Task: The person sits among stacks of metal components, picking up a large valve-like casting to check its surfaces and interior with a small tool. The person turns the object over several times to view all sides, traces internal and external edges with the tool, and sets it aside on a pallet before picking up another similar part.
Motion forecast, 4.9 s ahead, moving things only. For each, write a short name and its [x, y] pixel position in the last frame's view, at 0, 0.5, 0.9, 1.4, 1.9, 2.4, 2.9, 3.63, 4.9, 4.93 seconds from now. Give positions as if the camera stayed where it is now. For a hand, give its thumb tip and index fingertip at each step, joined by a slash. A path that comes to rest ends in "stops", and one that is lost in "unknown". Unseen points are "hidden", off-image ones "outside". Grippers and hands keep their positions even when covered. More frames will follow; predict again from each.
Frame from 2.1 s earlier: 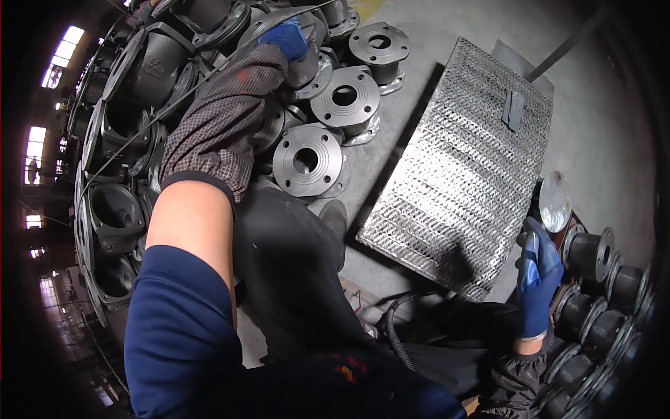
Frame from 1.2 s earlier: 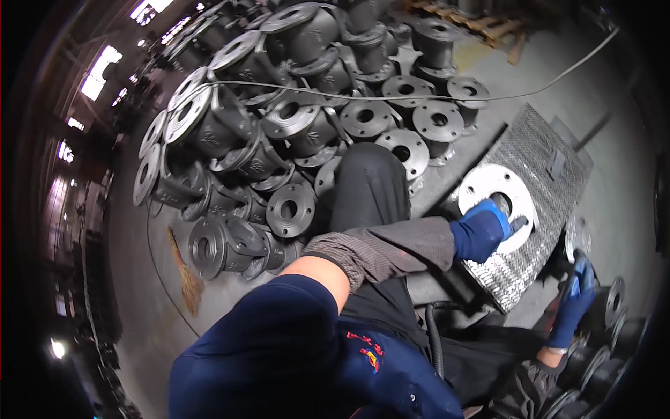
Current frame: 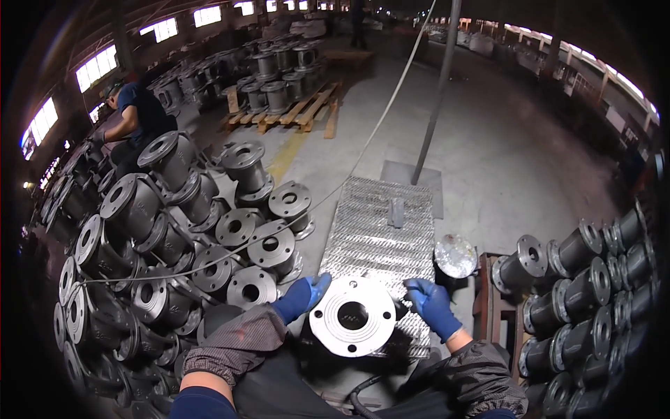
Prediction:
gray flanged valve casting: [353, 318] [351, 317] [377, 325] [387, 326] [381, 329] [358, 326] [352, 331] [350, 330] [339, 333] [340, 333]
thin dark metal scraping tool: hidden hidden hidden [457, 311] [441, 319] [427, 314] [420, 325] [422, 326] [430, 335] [428, 336]
left hand: [325, 276]/[326, 289] [335, 276]/[333, 292] [369, 285]/[366, 290] [391, 279]/[386, 278] [375, 289]/[381, 274] [344, 278]/[348, 273] [286, 263]/[290, 252] [321, 314]/[318, 289] [338, 339]/[320, 304] [337, 339]/[312, 300]
right hand: [407, 288]/[406, 286] [399, 292]/[400, 289] [417, 300]/[417, 297] [442, 292]/[436, 292] [432, 300]/[425, 291] [419, 306]/[411, 286] [408, 298]/[399, 301] [414, 301]/[406, 294] [422, 289]/[411, 303] [418, 292]/[408, 304]

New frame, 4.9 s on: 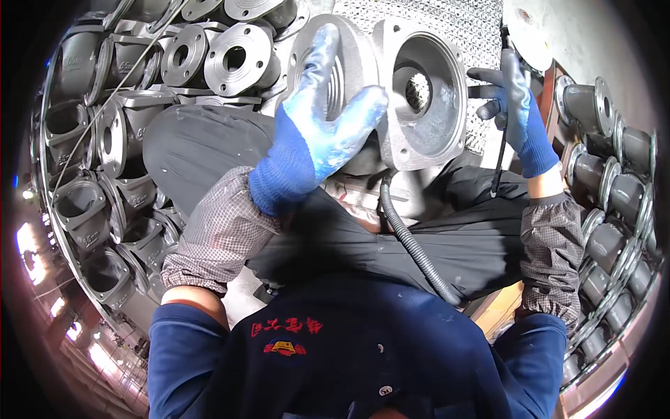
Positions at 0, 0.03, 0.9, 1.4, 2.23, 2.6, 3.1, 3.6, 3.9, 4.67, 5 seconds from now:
gray flanged valve casting: [382, 96] [383, 96] [323, 85] [326, 65] [381, 73] [395, 63] [397, 58] [396, 60] [396, 60] [367, 63] [356, 61]
thin dark metal scraping tool: [504, 131] [501, 131] [435, 103] [428, 81] hidden hidden [491, 59] [493, 50] [494, 49] [499, 125] [438, 141]
left hand: [376, 107]/[341, 43] [376, 106]/[326, 37] [240, 63]/[266, 53] [247, 51]/[273, 44] [334, 19]/[334, 2] [387, 1]/outside outside outside [380, 8]/outside [319, 0]/outside outside
right hand: [512, 58]/[479, 74] [504, 59]/[474, 74] [411, 55]/[401, 73] [402, 35]/[392, 40] [476, 51]/[455, 59] [477, 53]/[456, 33] [458, 43]/[446, 32] [459, 37]/[441, 21] [460, 34]/[440, 21] [513, 95]/[492, 65] [451, 87]/[434, 77]

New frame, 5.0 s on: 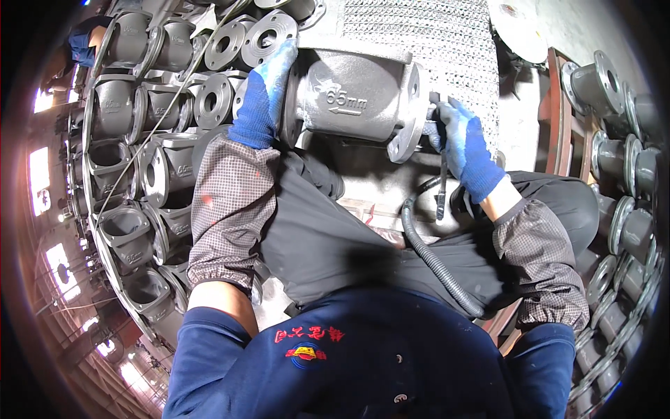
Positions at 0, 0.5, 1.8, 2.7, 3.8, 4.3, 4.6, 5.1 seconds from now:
gray flanged valve casting: [352, 96] [372, 88] [397, 77] [396, 97] [384, 82] [380, 74] [389, 79] [405, 81]
thin dark metal scraping tool: [442, 157] [447, 162] [460, 152] [465, 155] [465, 124] [453, 95] [457, 103] [494, 58]
left hand: [289, 52]/[295, 42] [301, 43]/[324, 46] [332, 26]/[354, 31] [322, 53]/[337, 47] [310, 22]/[331, 21] [309, 30]/[328, 30] [326, 35]/[333, 35] [430, 61]/[398, 10]
right hand: [443, 102]/[428, 97] [449, 90]/[437, 87] [467, 75]/[456, 71] [467, 89]/[463, 80] [453, 42]/[442, 44] [449, 39]/[436, 38] [458, 47]/[442, 44] [503, 34]/[491, 26]

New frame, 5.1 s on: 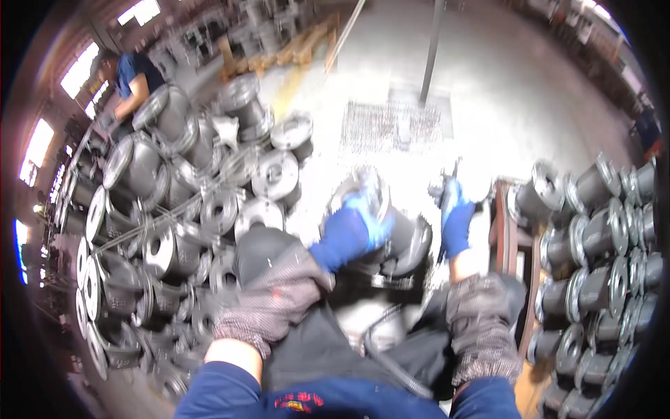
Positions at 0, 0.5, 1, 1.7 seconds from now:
gray flanged valve casting: [379, 228] [400, 241] [378, 241] [360, 234]
thin dark metal scraping tool: [448, 204] [448, 248] [423, 250] [433, 235]
left hand: [397, 215]/[381, 176] [411, 242]/[417, 218] [349, 207]/[356, 214] [339, 228]/[341, 193]
right hand: [456, 184]/[448, 179] [442, 213]/[438, 223] [419, 205]/[412, 203] [427, 199]/[416, 195]

